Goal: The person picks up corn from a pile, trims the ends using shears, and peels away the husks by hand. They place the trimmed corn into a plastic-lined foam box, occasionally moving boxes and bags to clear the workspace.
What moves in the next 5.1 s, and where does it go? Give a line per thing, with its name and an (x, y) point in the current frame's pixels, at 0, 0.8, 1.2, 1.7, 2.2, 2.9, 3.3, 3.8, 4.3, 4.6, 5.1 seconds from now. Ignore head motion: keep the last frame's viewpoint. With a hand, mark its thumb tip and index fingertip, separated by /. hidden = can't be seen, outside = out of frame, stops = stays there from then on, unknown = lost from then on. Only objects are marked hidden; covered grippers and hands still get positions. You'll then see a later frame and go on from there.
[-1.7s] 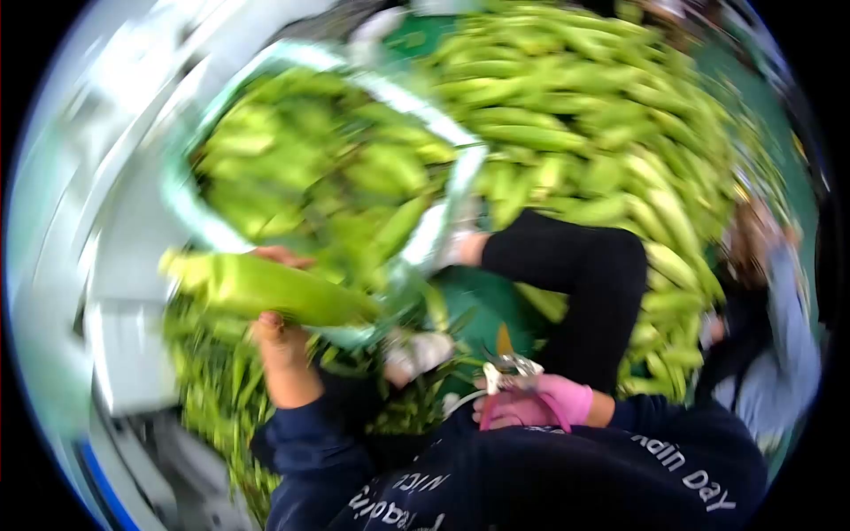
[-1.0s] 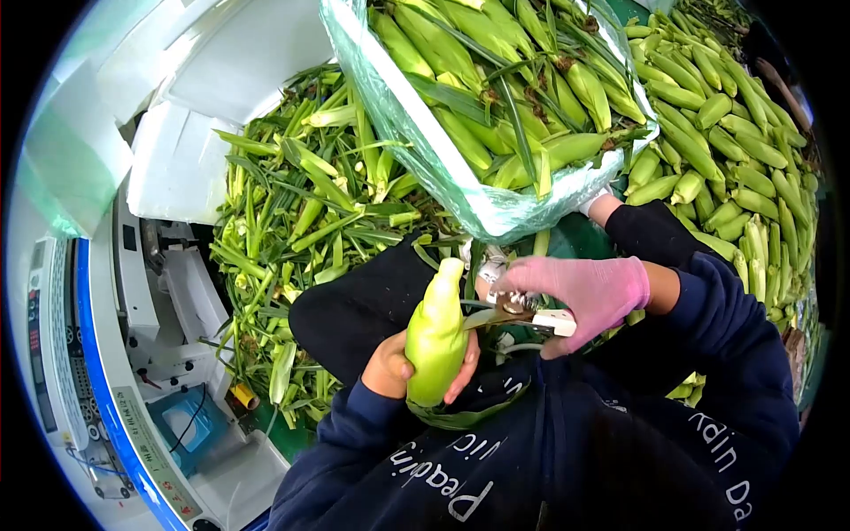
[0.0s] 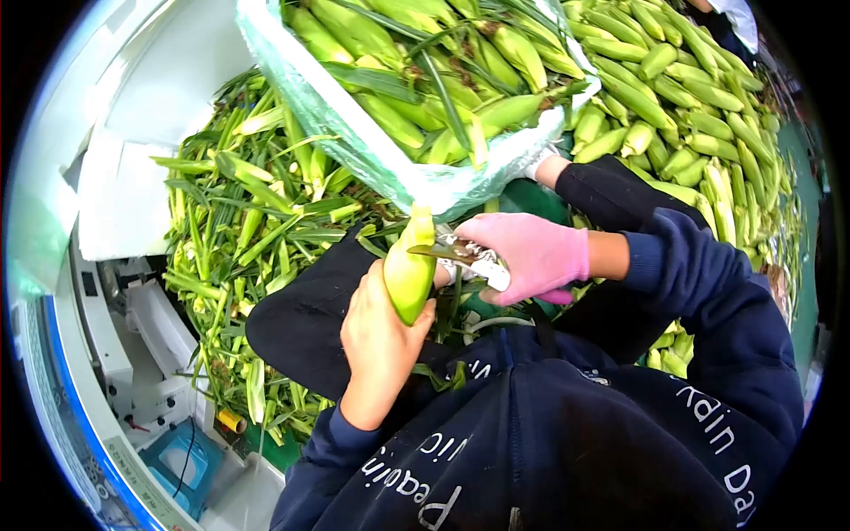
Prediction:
pink-handled pruning shears: (471, 259) (362, 300) (330, 247) (341, 289) (343, 306) (441, 256) (547, 233) (617, 203) (769, 250) (777, 248) (569, 298)
green ear of corn: (409, 272) (274, 337) (221, 351) (270, 302) (264, 313) (363, 288) (503, 253) (573, 230) hidden hidden hidden
green ear of corn: (395, 14) (395, 14) (395, 14) (395, 14) (395, 14) (395, 14) (395, 14) (395, 14) (395, 14) (391, 0) (408, 191)
left hand: (424, 304)/(383, 260) (216, 343)/(234, 305) (198, 384)/(194, 357) (249, 327)/(255, 299) (231, 334)/(247, 303) (319, 284)/(354, 260) (483, 273)/(477, 297) (541, 212)/(545, 234) outside outside (364, 206)/(428, 176)
right hand: (489, 296)/(467, 253) (346, 365)/(310, 314) (336, 252)/(343, 228) (339, 330)/(328, 264) (356, 354)/(334, 317) (416, 307)/(409, 273) (521, 264)/(518, 236) (602, 221)/(587, 203) (767, 240)/(760, 233) (765, 224)/(764, 222) (581, 348)/(539, 307)

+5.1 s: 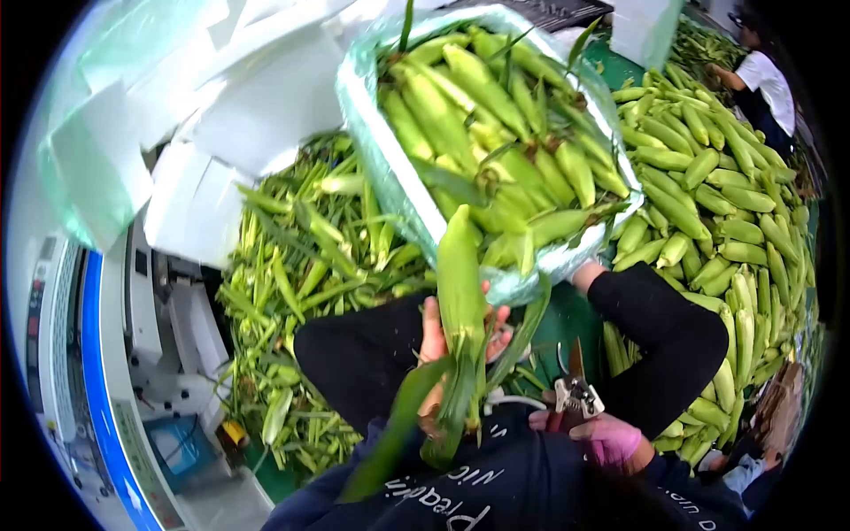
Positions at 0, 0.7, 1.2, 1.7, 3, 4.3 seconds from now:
pink-handled pruning shears: (575, 396) (460, 341) (419, 333) (330, 298) (464, 360) (450, 338)
green ear of corn: (461, 285) (423, 305) (366, 339) (272, 353) (400, 374) (409, 395)
left hand: (424, 294)/(480, 279) (388, 369)/(358, 332) (351, 389)/(319, 341) (223, 363)/(234, 337) (368, 354)/(404, 348) (401, 423)/(412, 374)
right hand: (575, 437)/(550, 400) (465, 369)/(452, 326) (425, 367)/(420, 352) (311, 346)/(310, 295) (472, 393)/(450, 357) (445, 369)/(435, 357)

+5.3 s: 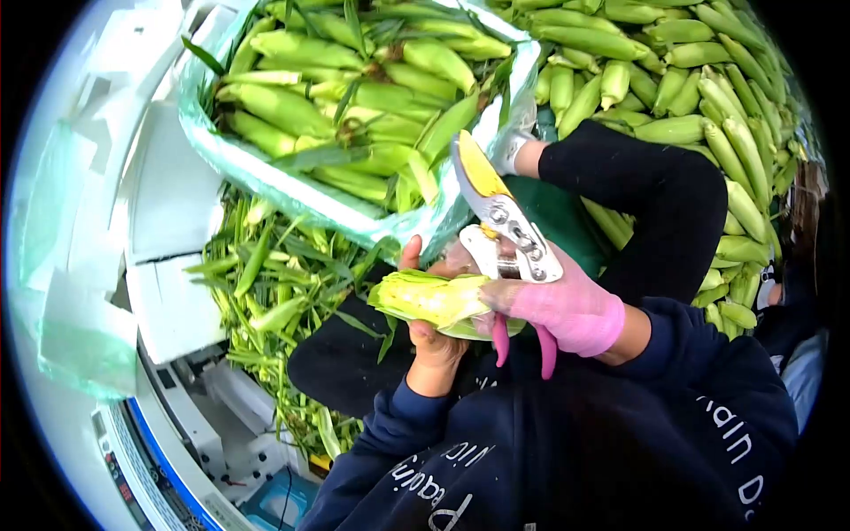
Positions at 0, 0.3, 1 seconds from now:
pink-handled pruning shears: (509, 236) (756, 161) (544, 221)
green ear of corn: (432, 300) (664, 115) hidden
green ear of corn: (279, 108) (279, 108) (290, 255)
left hand: (426, 325)/(419, 233) (320, 164)/(303, 148) (267, 292)/(335, 221)
right hand: (495, 297)/(467, 270) (746, 174)/(724, 142) (535, 263)/(519, 201)

